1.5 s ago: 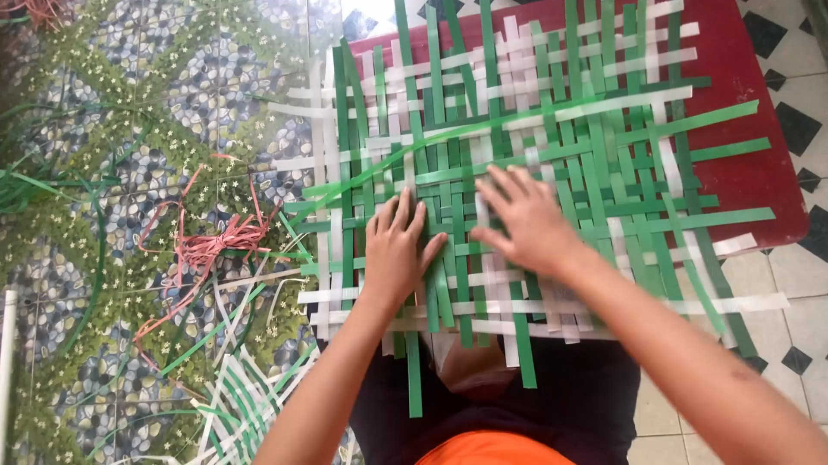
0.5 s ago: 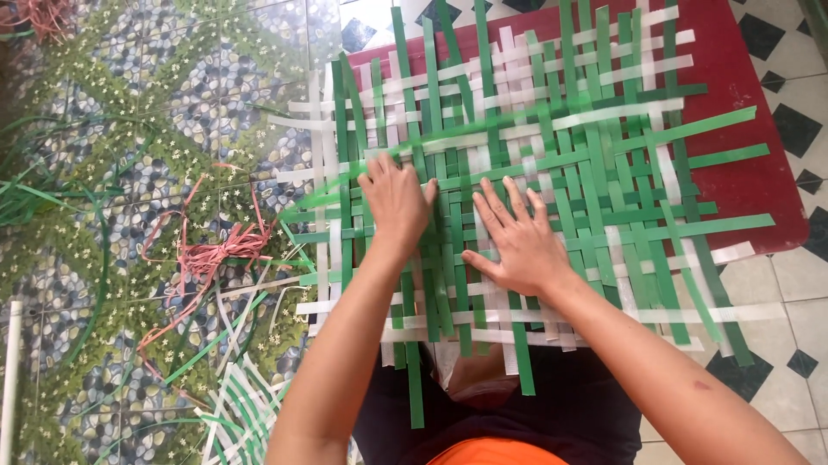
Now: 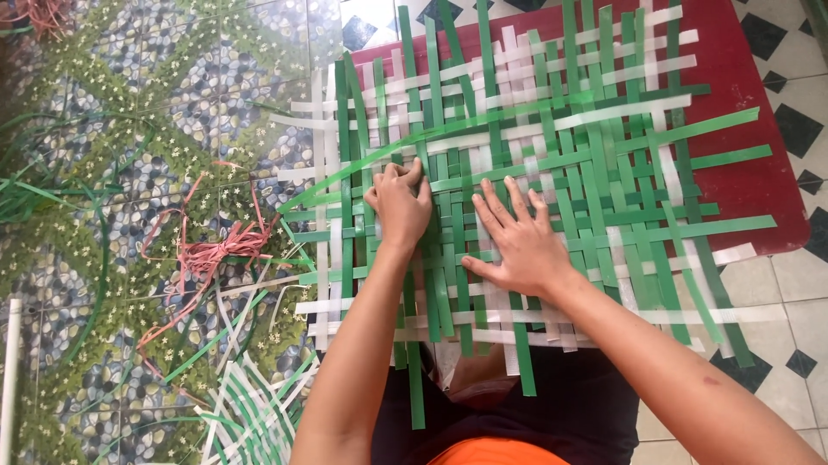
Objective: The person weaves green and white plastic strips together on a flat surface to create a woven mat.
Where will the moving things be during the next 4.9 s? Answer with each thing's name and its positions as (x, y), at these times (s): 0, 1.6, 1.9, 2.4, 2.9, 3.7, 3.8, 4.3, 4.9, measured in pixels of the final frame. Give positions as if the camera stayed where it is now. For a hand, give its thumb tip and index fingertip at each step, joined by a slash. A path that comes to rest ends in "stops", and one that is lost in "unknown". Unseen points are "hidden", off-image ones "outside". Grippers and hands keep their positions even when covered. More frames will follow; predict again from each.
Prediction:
green and white woven mat: (514, 199) (514, 199) (514, 199) (514, 199) (514, 199) (514, 199) (514, 199) (514, 178) (513, 178)
long green plastic strip: (446, 130) (446, 130) (435, 121) (522, 142) (699, 185) (800, 399) (781, 389) (624, 247) (599, 281)
left hand: (426, 183)/(422, 163) (419, 209)/(397, 174) (404, 165)/(390, 149) (413, 163)/(434, 137) (530, 294)/(522, 298) (479, 277)/(456, 250) (500, 263)/(466, 214) (530, 246)/(499, 182) (519, 241)/(496, 191)

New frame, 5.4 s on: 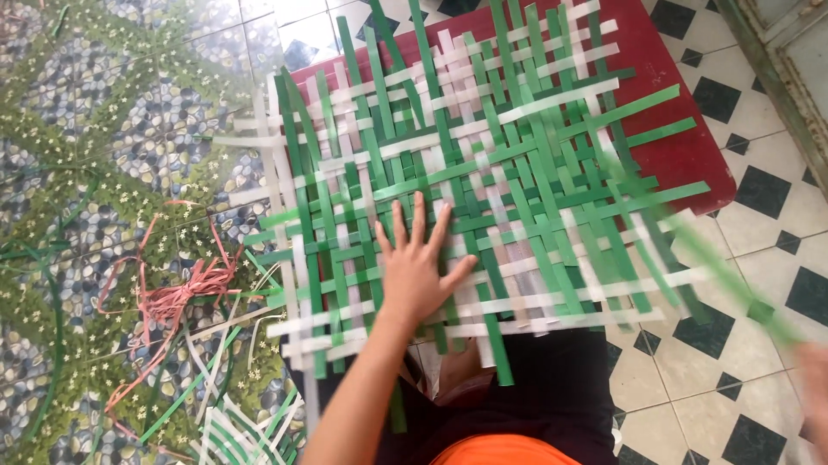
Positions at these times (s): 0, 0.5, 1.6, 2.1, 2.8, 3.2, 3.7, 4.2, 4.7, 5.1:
green and white woven mat: (457, 191) (444, 182) (454, 167) (457, 166) (460, 168) (472, 164) (460, 167) stops
long green plastic strip: (655, 280) (726, 281) (691, 343) (691, 356) (678, 346) (660, 358) (648, 346) (651, 346) (641, 357) (611, 351)
left hand: (472, 259)/(446, 205) (415, 258)/(403, 183) (518, 312)/(498, 303) (554, 327)/(521, 313) (537, 318)/(523, 315) (510, 316)/(502, 311) (522, 325)/(507, 332) (528, 326)/(511, 329) (504, 321)/(495, 301) (506, 320)/(500, 301)

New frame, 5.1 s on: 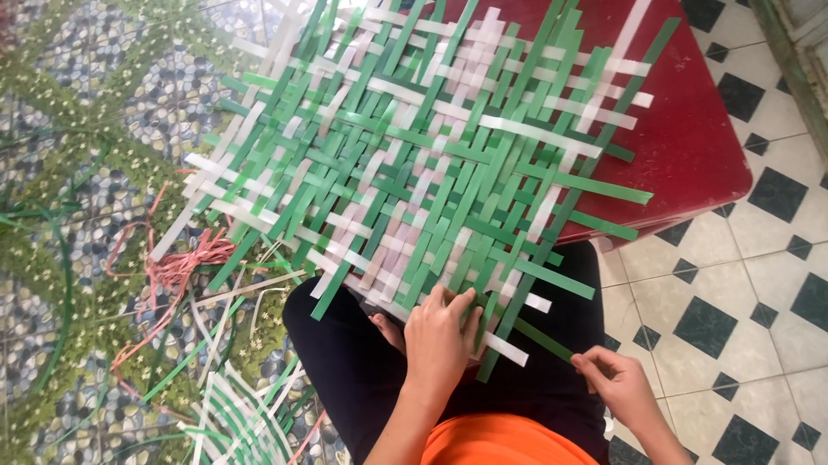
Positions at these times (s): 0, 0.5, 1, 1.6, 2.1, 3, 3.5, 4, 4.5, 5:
left hand: (476, 312)/(472, 294) (475, 308)/(466, 296) (469, 307)/(468, 303) (468, 318)/(462, 297) (464, 308)/(454, 284) (474, 307)/(449, 318) (462, 301)/(451, 310) (453, 293)/(444, 302) (451, 293)/(442, 303) (458, 302)/(445, 304)
right hand: (576, 362)/(574, 375) (589, 363)/(584, 371) (588, 363)/(579, 372) (584, 361)/(579, 373) (570, 367)/(575, 390) (579, 367)/(604, 404) (591, 372)/(613, 410) (579, 372)/(604, 409) stops

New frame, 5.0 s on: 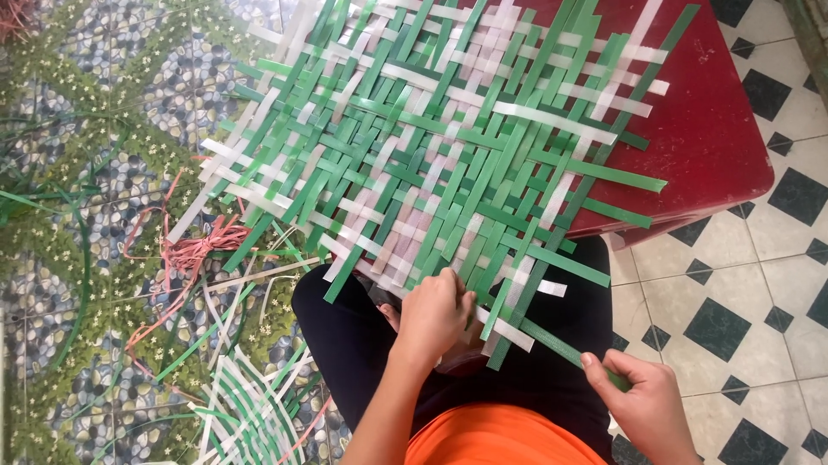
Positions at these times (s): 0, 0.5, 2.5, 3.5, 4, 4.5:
long green plastic strip: (572, 355) (571, 355) hidden (529, 331) (529, 334) (536, 336)
left hand: (466, 294)/(453, 296) (467, 295)/(457, 294) (445, 297)/(436, 298) (450, 293)/(442, 305) (451, 294)/(442, 309) (458, 298)/(451, 311)

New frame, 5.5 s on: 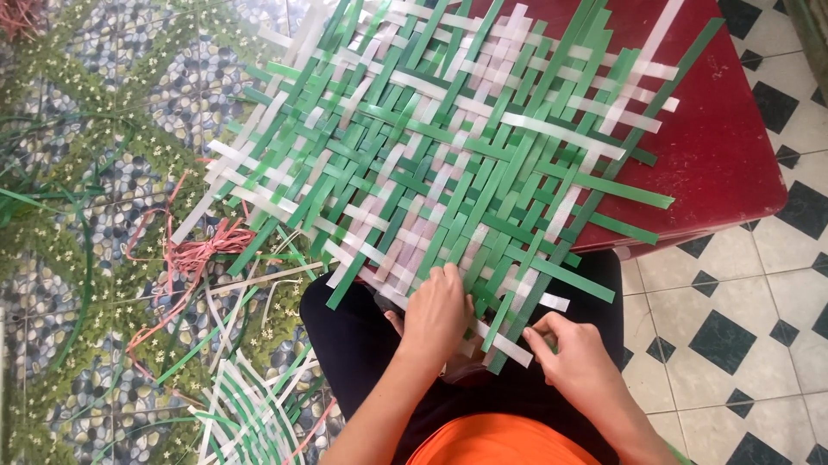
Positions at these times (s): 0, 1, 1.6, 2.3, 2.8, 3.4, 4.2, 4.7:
left hand: (462, 297)/(449, 287) (469, 298)/(456, 274) (463, 303)/(453, 280) (467, 299)/(456, 282) (449, 283)/(438, 268) (451, 286)/(437, 268) (442, 279)/(414, 248) (429, 276)/(418, 269)
right hand: (528, 338)/(532, 348) (552, 358)/(546, 375) (546, 347)/(543, 352) (547, 353)/(541, 356) (545, 345)/(538, 346) (542, 340)/(537, 343) (574, 354)/(577, 379) (575, 366)/(591, 400)

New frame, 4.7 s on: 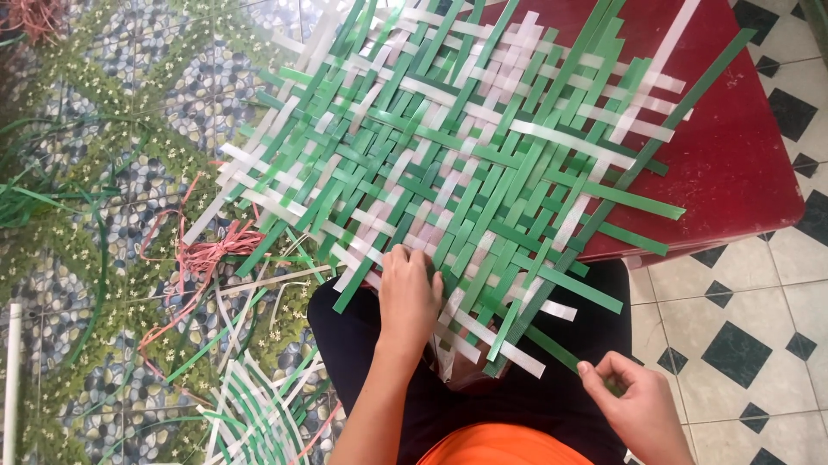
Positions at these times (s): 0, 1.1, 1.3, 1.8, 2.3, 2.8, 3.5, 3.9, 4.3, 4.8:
long green plastic strip: (559, 353) (544, 354) (543, 352) (540, 356) (539, 357) (537, 341) (533, 329) (538, 325) (537, 341) (532, 338)
left hand: (435, 276)/(425, 269) (430, 273)/(418, 259) (432, 273)/(417, 259) (418, 267)/(420, 257) (423, 272)/(425, 261) (427, 269)/(415, 249) (434, 272)/(414, 247) stops
right hand: (582, 369)/(598, 403) (566, 376)/(582, 405) (564, 374)/(580, 401) (561, 375)/(582, 407) (559, 378)/(580, 411) (549, 352)/(561, 375) (546, 336)/(558, 359) (551, 334)/(568, 360) (548, 353)/(562, 379) (547, 349)/(557, 373)

